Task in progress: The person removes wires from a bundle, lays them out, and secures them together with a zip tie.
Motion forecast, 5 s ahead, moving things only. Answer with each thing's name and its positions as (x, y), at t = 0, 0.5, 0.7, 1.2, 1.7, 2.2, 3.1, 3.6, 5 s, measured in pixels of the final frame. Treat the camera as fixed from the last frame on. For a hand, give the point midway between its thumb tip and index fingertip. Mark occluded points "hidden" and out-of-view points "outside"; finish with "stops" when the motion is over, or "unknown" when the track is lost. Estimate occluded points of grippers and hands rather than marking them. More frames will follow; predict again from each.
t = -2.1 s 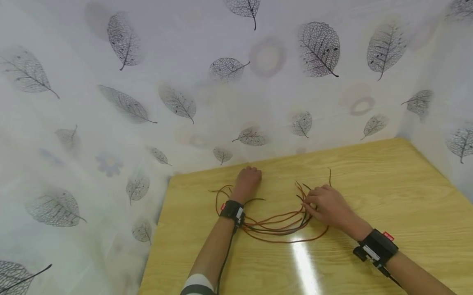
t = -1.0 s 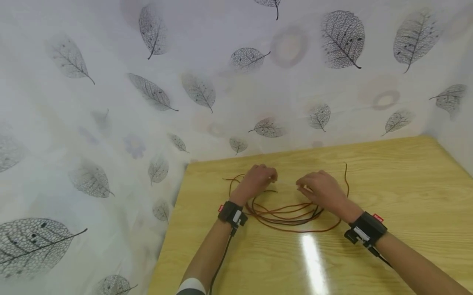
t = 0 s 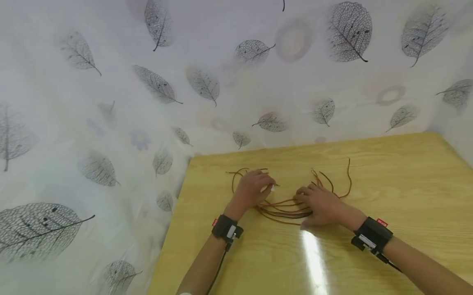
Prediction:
bundle of red and black wires: (289, 212) (285, 206) (285, 200) (287, 189) (287, 187) (287, 187) (290, 190) stops
white zip tie: (273, 188) (271, 194) (273, 195) (276, 196) (280, 199) (279, 206) (284, 197) (288, 197) (288, 190)
left hand: (275, 185) (273, 189) (274, 190) (276, 195) (279, 203) (279, 206) (284, 202) (289, 202) (289, 198)
right hand: (296, 212) (295, 205) (297, 199) (298, 189) (298, 189) (299, 187) (301, 192) (294, 184) (289, 178)

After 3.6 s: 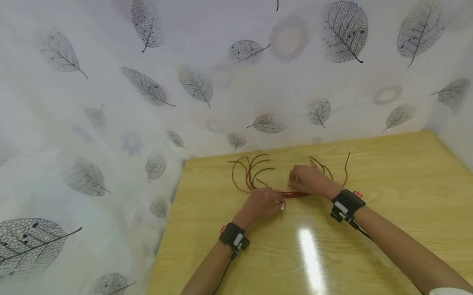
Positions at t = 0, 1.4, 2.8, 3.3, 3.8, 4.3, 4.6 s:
left hand: (285, 205) (286, 201) (284, 199) (284, 199) (284, 193) (283, 187) (283, 187)

